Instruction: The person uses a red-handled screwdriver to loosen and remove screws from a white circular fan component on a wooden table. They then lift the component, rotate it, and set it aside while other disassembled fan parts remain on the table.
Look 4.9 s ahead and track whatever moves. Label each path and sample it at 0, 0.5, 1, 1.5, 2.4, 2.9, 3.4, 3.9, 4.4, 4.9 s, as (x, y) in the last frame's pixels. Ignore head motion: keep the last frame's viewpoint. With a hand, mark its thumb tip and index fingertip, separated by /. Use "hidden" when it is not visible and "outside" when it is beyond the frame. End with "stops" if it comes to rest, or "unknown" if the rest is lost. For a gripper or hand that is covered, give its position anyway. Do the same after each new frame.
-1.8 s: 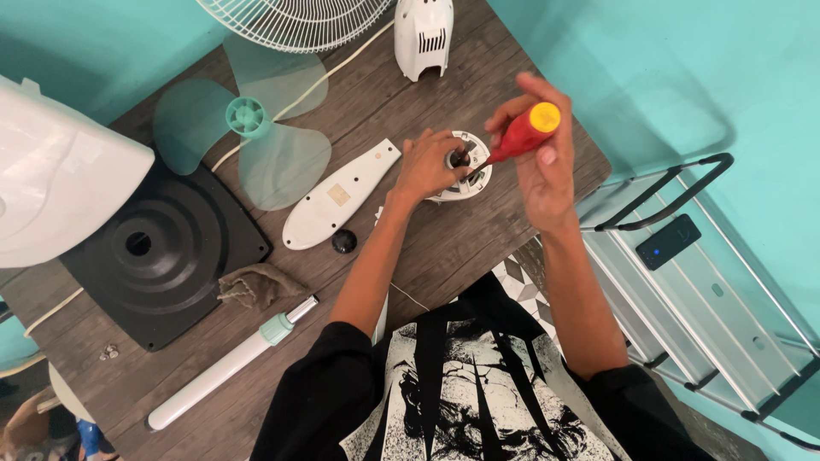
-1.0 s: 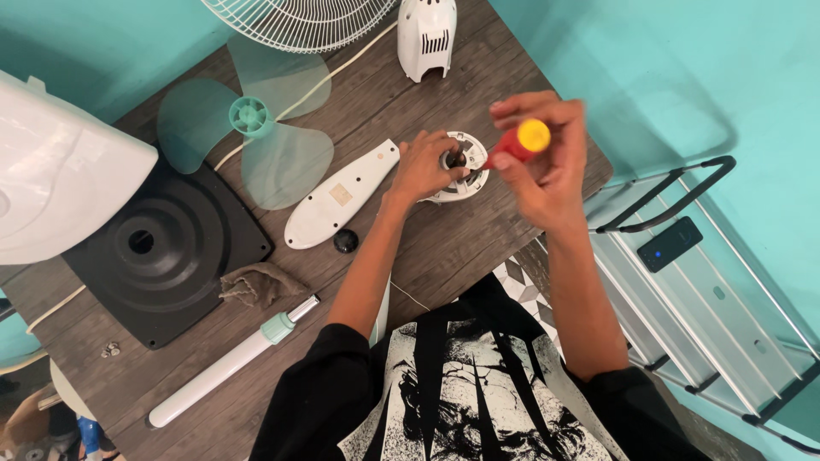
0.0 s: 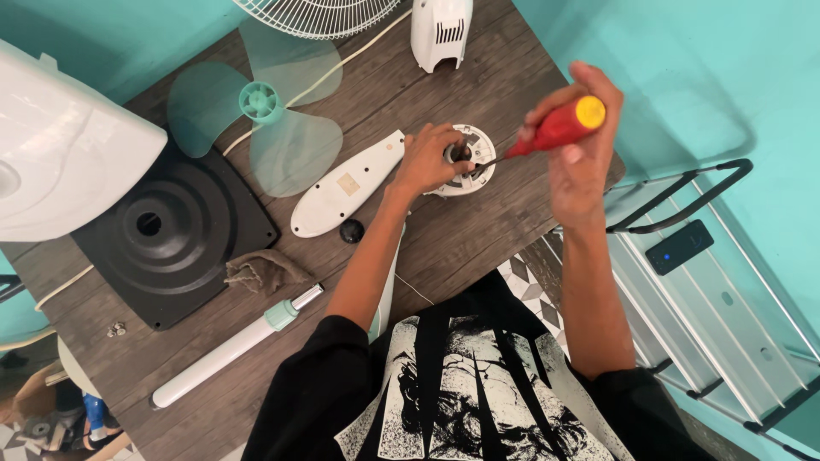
red screwdriver with yellow cap: (553, 129) (543, 144) (534, 151) (535, 136) (547, 151) (515, 145) (513, 136) (512, 131) (517, 135) (521, 135)
right hand: (563, 145)/(584, 86) (511, 137)/(564, 99) (490, 145)/(549, 121) (527, 134)/(548, 109) (509, 139)/(559, 110) (493, 160)/(529, 129) (481, 136)/(537, 125) (486, 135)/(531, 111) (492, 143)/(522, 110) (494, 140)/(533, 118)

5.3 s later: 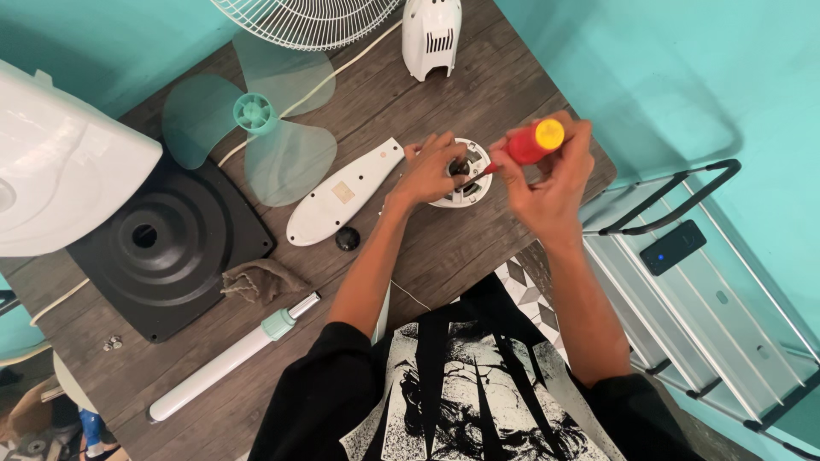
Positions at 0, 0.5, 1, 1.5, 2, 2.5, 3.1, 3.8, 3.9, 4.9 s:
red screwdriver with yellow cap: (524, 145) (527, 143) (560, 135) (613, 123) (603, 125) (595, 126) (520, 112) (499, 82) (498, 85) (538, 98)
white circular fan motor assembly: (460, 173) (460, 173) (463, 171) (459, 171) (458, 174) (458, 171) (460, 175) (448, 161) (446, 160) (459, 177)
left hand: (467, 185)/(456, 171) (469, 183)/(454, 169) (475, 183)/(463, 167) (467, 183)/(465, 154) (469, 187)/(461, 157) (472, 182)/(457, 156) (475, 186)/(458, 159) (461, 165)/(443, 139) (456, 160)/(441, 141) (463, 183)/(461, 160)
right hand: (494, 148)/(537, 131) (498, 136)/(546, 129) (530, 127)/(584, 122) (609, 114)/(644, 112) (597, 115)/(633, 112) (581, 116)/(620, 112) (489, 116)/(531, 92) (480, 89)/(510, 59) (473, 94)/(511, 65) (501, 83)/(549, 55)

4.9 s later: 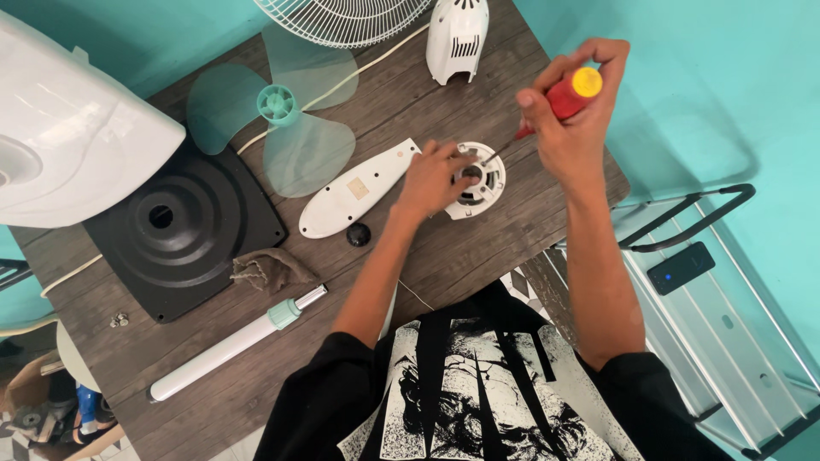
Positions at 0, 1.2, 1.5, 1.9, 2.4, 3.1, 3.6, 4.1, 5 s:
red screwdriver with yellow cap: (559, 102) (560, 111) (534, 126) (541, 126) (559, 156) (556, 159) (555, 129) (543, 134) (546, 145)
right hand: (523, 86)/(572, 60) (534, 112)/(576, 75) (518, 130)/(553, 101) (535, 143)/(543, 87) (514, 145)/(573, 133) (522, 150)/(574, 137) (561, 145)/(564, 99) (510, 144)/(567, 117) (520, 137)/(565, 110)

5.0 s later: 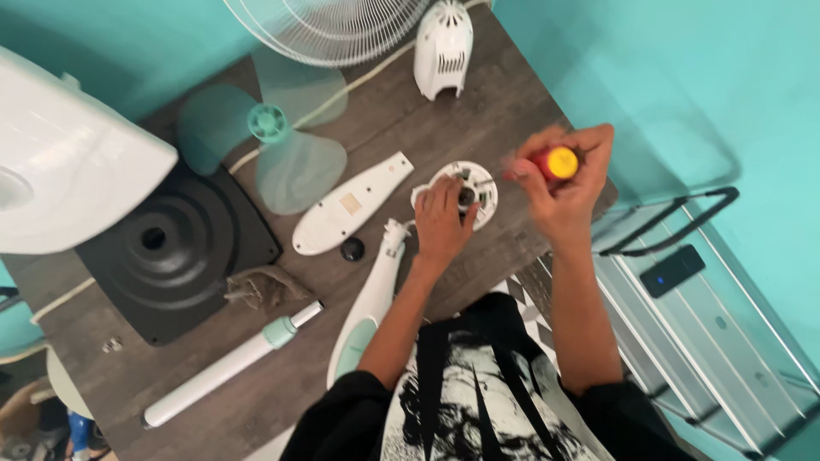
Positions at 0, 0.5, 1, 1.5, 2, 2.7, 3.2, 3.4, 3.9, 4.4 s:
red screwdriver with yellow cap: (542, 166) (530, 155) (534, 160) (510, 170) (495, 149) (521, 148) (531, 151) (538, 165) (548, 180) (539, 160)
right hand: (516, 160)/(558, 134) (537, 161)/(553, 115) (541, 170)/(568, 118) (489, 181)/(521, 142) (472, 154)/(510, 118) (491, 143)/(543, 121) (504, 150)/(553, 122) (510, 175)/(559, 141) (512, 182)/(564, 153) (506, 155)/(556, 132)

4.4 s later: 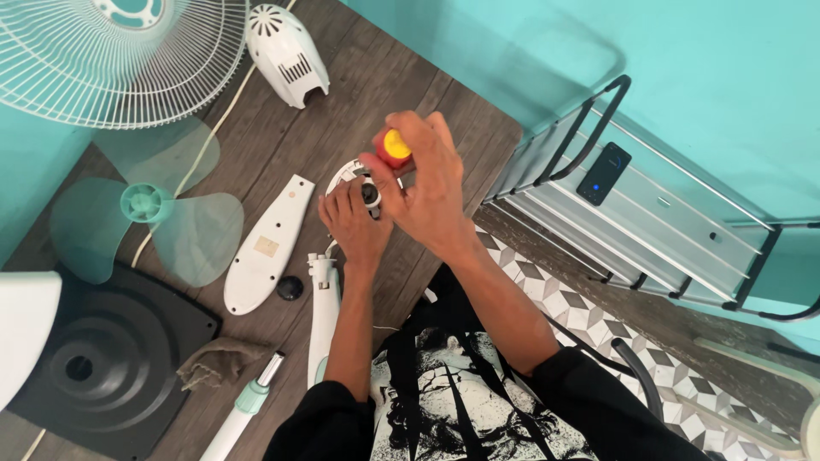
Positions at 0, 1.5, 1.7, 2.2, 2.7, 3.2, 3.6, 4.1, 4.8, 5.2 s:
red screwdriver with yellow cap: (392, 150) (423, 138) (435, 136) (447, 141) (446, 152) (447, 151) (444, 156) (434, 171) (411, 182) (423, 180)
white circular fan motor assembly: (364, 193) (365, 195) (368, 197) (376, 200) (382, 201) stops
left hand: (383, 199)/(362, 179) (377, 208)/(360, 191) (381, 213)/(365, 194) (387, 218)/(377, 198) (393, 218)/(385, 200) stops
right hand: (362, 157)/(390, 119) (421, 122)/(447, 95) (437, 121)/(463, 94) (452, 124)/(475, 99) (450, 139)/(470, 116) (455, 137)/(474, 112) (427, 140)/(464, 122) (411, 158)/(438, 134) (384, 194)/(417, 152) (418, 198)/(442, 146)

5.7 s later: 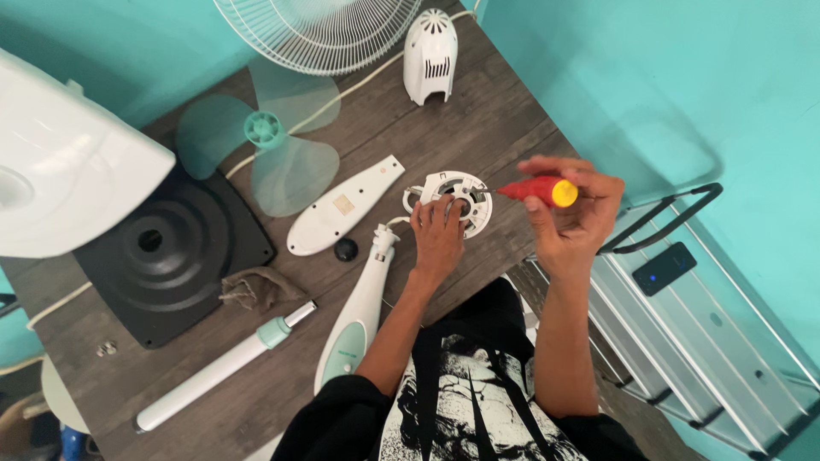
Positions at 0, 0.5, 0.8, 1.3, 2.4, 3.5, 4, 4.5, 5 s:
red screwdriver with yellow cap: (536, 191) (519, 191) (514, 193) (526, 217) (527, 219) (523, 196) (536, 201) (522, 197) (518, 191)
right hand: (528, 193)/(571, 175) (532, 207)/(537, 163) (520, 202)/(529, 172) (496, 214)/(537, 197) (537, 243)/(550, 194) (531, 203)/(553, 177) (537, 211)/(573, 173) (497, 203)/(542, 178) (523, 201)/(537, 166)

